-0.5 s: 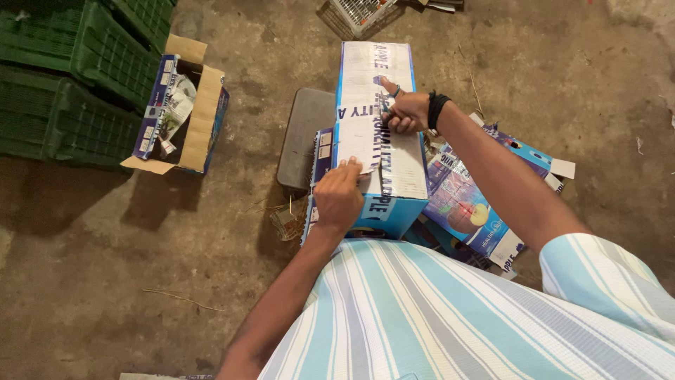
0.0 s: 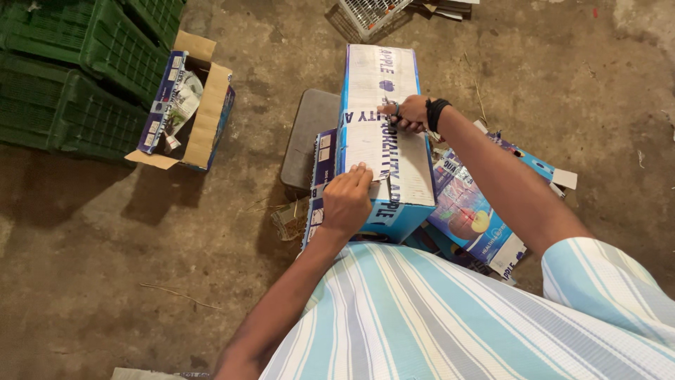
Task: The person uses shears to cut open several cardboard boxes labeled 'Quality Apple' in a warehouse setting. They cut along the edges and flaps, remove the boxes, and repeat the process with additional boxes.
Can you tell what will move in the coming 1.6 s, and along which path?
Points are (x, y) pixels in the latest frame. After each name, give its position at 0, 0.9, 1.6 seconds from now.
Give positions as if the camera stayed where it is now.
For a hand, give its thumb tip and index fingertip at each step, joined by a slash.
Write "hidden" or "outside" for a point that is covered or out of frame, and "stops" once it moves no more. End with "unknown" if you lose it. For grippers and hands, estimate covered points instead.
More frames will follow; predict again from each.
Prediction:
blue and white taped apple box: (385, 140) (378, 152) (370, 161)
shears: (393, 112) (393, 103) (378, 125)
left hand: (364, 181)/(368, 170) (308, 167)/(310, 164) (291, 165)/(294, 170)
right hand: (378, 107)/(398, 121) (382, 96)/(396, 122) (368, 137)/(382, 129)

